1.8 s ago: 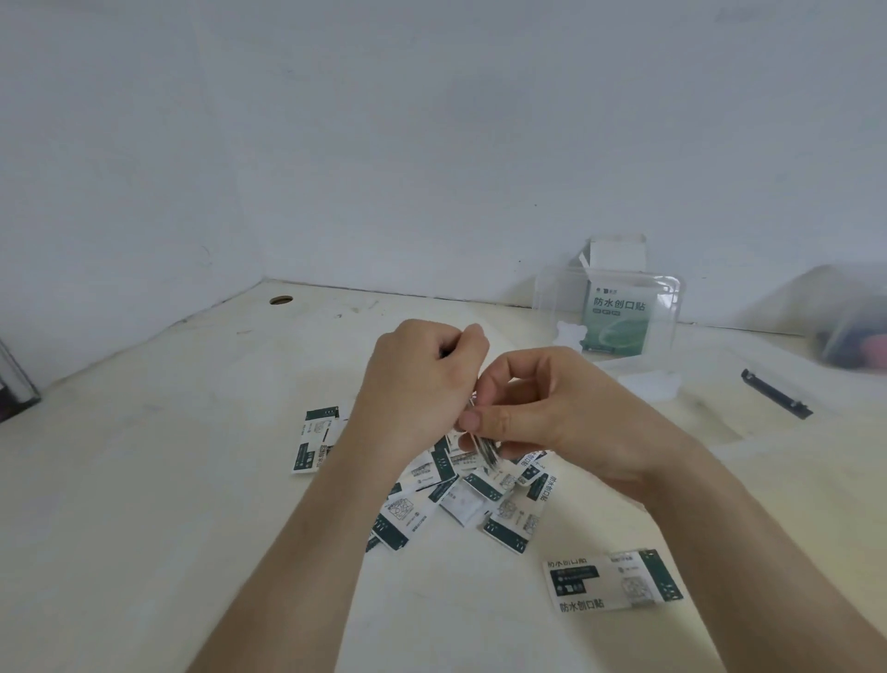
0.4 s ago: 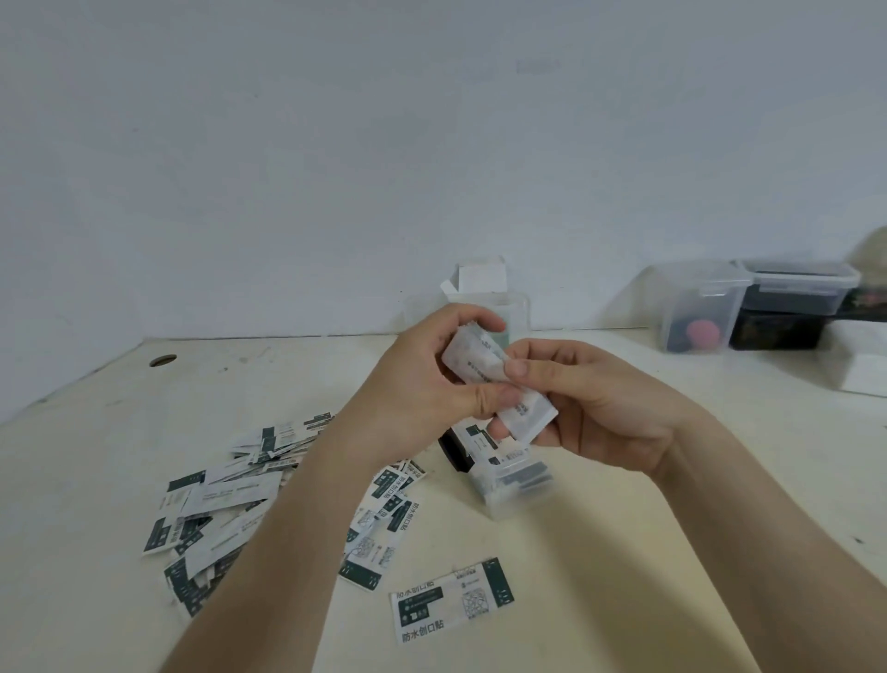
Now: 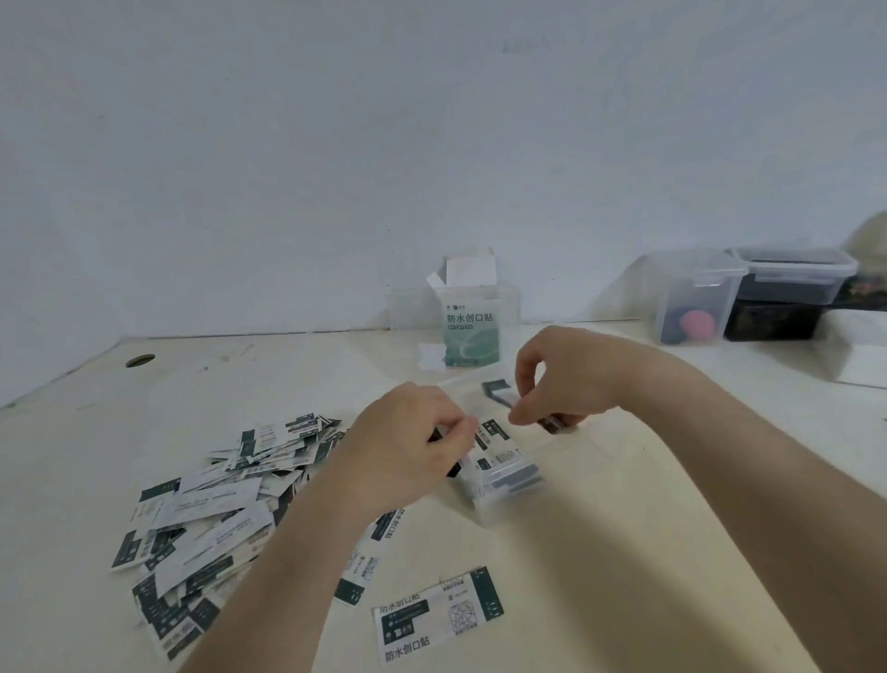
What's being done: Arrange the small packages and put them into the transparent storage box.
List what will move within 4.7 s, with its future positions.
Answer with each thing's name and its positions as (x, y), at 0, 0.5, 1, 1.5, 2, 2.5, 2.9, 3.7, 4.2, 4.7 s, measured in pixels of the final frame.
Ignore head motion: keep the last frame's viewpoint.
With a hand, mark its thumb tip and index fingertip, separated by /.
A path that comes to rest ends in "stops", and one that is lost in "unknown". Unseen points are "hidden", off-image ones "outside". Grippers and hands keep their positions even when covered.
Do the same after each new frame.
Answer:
stack of bandage packets: (524, 407) (493, 438) stops
stack of bandage packets: hidden hidden hidden hidden (359, 499) (321, 448) (328, 452) (285, 469) (304, 461) (309, 462)
left hand: (476, 416)/(465, 450) (443, 396)/(472, 416) (446, 393)/(471, 415) (414, 502)/(411, 500) (354, 521)/(341, 463) (316, 466)/(324, 428) (286, 526)/(289, 468) (290, 448)/(280, 427) (313, 425)/(298, 407) (317, 416)/(312, 407)
right hand: (508, 415)/(526, 402) (483, 447)/(512, 429) (499, 429)/(501, 425) (447, 367)/(446, 380) (388, 510)/(372, 490) (325, 476)/(333, 414) (337, 443)/(331, 422) (348, 438)/(339, 446) (319, 449)/(306, 445) (318, 438)/(293, 451)

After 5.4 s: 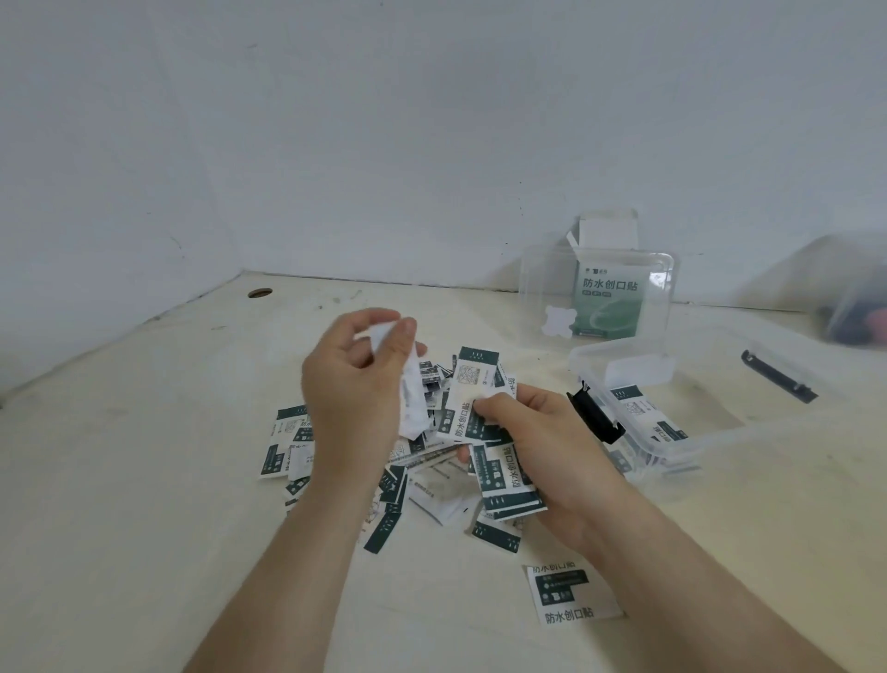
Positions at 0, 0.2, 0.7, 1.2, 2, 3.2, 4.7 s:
stack of bandage packets: (485, 430) (490, 434) (509, 445) (526, 447) (511, 422) (458, 425) (476, 406)
left hand: (413, 320)/(407, 312) (467, 348)/(460, 339) (488, 380)/(468, 306) (546, 523)/(526, 342) (545, 478)/(537, 348) (472, 452)/(446, 431) (469, 362)/(488, 353)
right hand: (468, 403)/(454, 405) (472, 411)/(459, 417) (487, 387)/(459, 398) (489, 403)/(472, 404) (490, 424)/(457, 381) (476, 420)/(491, 432) (461, 398)/(482, 407)

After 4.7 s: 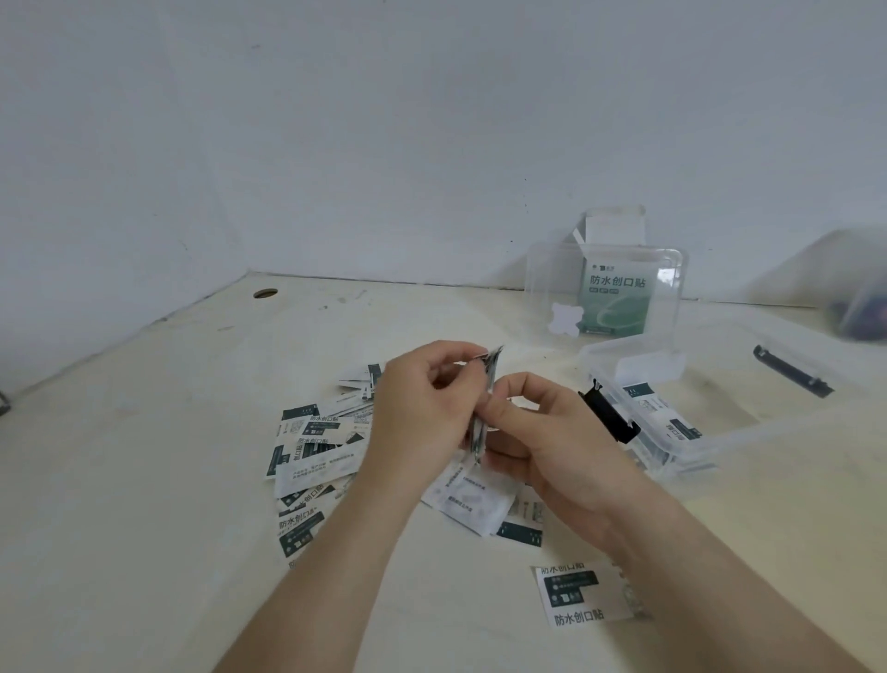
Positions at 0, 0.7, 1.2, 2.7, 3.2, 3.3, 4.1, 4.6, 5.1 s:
stack of bandage packets: (482, 405) (487, 397) (499, 390) (477, 414) (471, 401) (457, 399) (496, 345) (599, 350) (679, 333)
left hand: (475, 361)/(494, 351) (469, 364)/(483, 353) (549, 467)/(529, 292) (460, 377)/(485, 389) (468, 357)/(459, 399) (449, 362)/(430, 401) (450, 242)/(438, 328) (561, 254)/(535, 318) (669, 204)/(647, 304)
right hand: (467, 397)/(488, 406) (462, 393)/(495, 401) (482, 381)/(493, 372) (447, 442)/(465, 432) (447, 409)/(498, 449) (463, 384)/(469, 427) (519, 300)/(498, 364) (658, 278)/(664, 337) (641, 334)/(691, 345)

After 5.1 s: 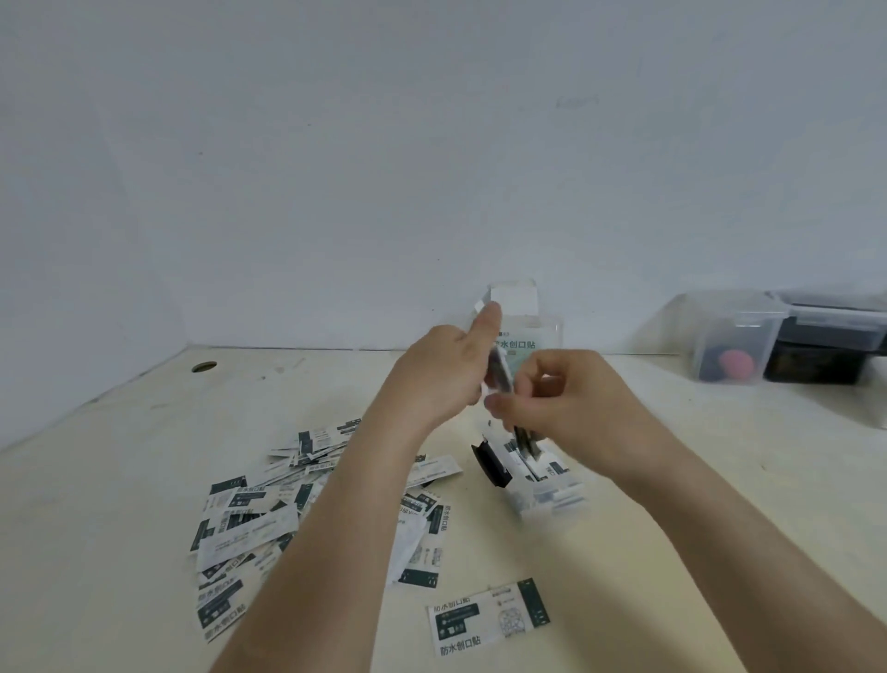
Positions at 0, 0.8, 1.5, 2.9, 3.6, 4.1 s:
stack of bandage packets: (510, 398) (551, 401) (552, 458) (536, 458) stops
stack of bandage packets: hidden hidden hidden hidden (379, 509) (382, 478)
left hand: (501, 302)/(497, 375) (584, 457)/(567, 308) (524, 443)/(554, 467) (425, 428)/(451, 433) (381, 535)/(385, 503) (370, 493)/(397, 471)
right hand: (488, 400)/(522, 407) (533, 374)/(518, 384) (561, 458)/(575, 441) (490, 376)/(485, 385) (394, 506)/(375, 487) (405, 449)/(390, 445)

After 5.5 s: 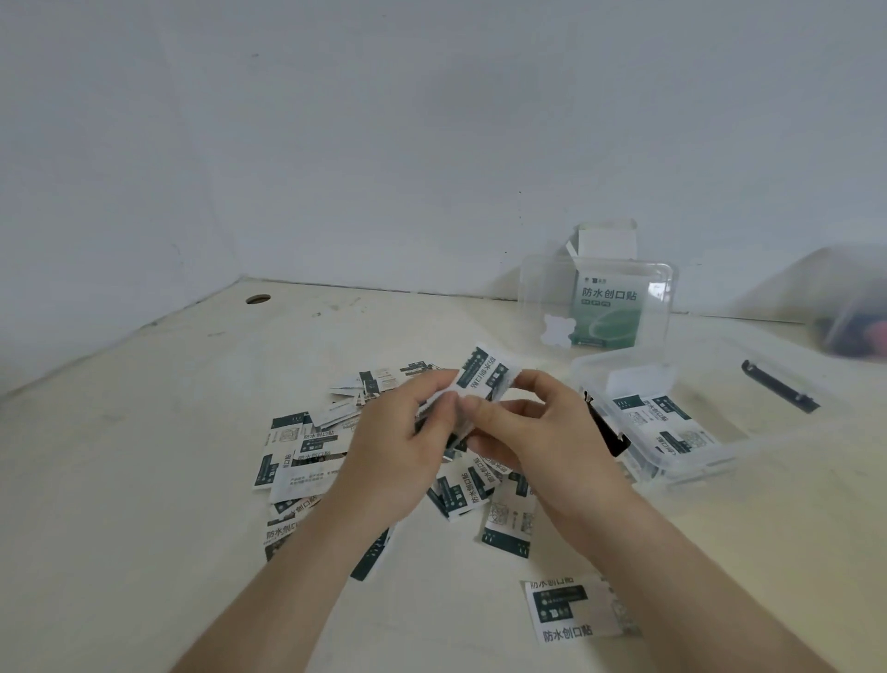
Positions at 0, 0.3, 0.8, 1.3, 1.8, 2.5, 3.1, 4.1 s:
stack of bandage packets: (468, 391) (471, 392) (491, 398) (549, 418) (549, 426) (542, 433) (540, 450) (542, 443)
left hand: (457, 388)/(474, 360) (470, 393)/(494, 373) (484, 413)/(482, 342) (492, 447)/(483, 389) (462, 381)/(468, 405) (500, 499)/(477, 438) (452, 432)/(453, 441) (466, 424)/(491, 394)
right hand: (458, 401)/(477, 380) (471, 390)/(482, 385) (481, 366)/(446, 383) (522, 373)/(517, 367) (519, 369)/(518, 394) (512, 383)/(514, 365) (503, 386)/(498, 386) (501, 391)/(519, 387)

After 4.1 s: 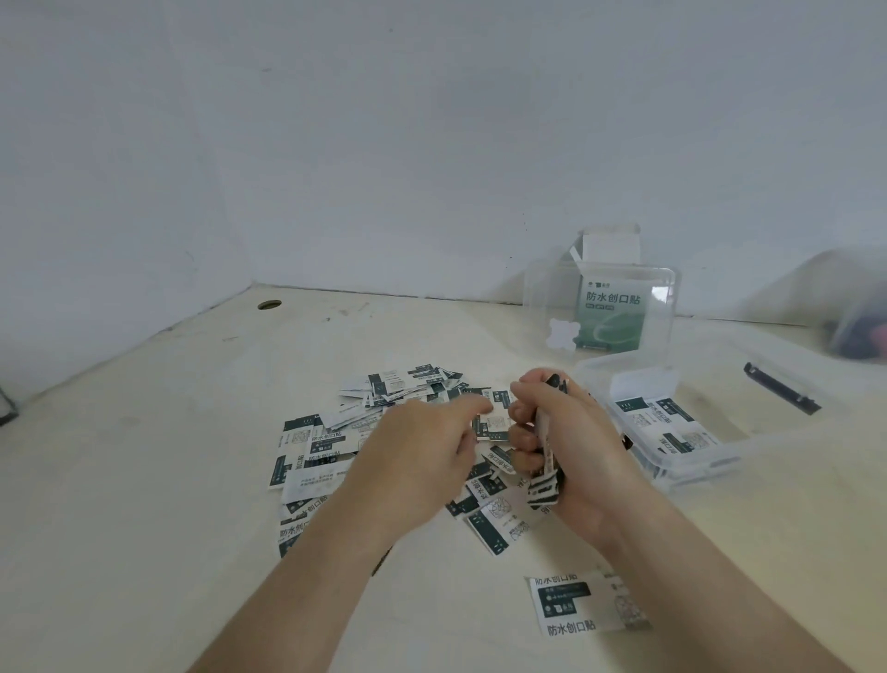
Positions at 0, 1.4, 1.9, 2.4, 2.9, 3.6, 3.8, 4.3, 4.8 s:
stack of bandage packets: (546, 444) (598, 456) (609, 409) (653, 448) (724, 410) (768, 363) (734, 376) (695, 412) (684, 420)
left hand: (473, 426)/(497, 397) (587, 430)/(604, 371) (582, 385)/(584, 367) (670, 343)/(624, 419) (804, 541)/(758, 299) (732, 473)/(708, 396) (715, 479)/(655, 459) (651, 383)/(666, 406) (641, 394)/(634, 408)
right hand: (507, 394)/(524, 390) (551, 457)/(503, 395) (639, 427)/(586, 409) (658, 482)/(674, 483) (726, 405)/(696, 403) (745, 384)/(787, 384) (730, 393)/(748, 385) (713, 402)/(730, 394) (712, 406)/(721, 398)

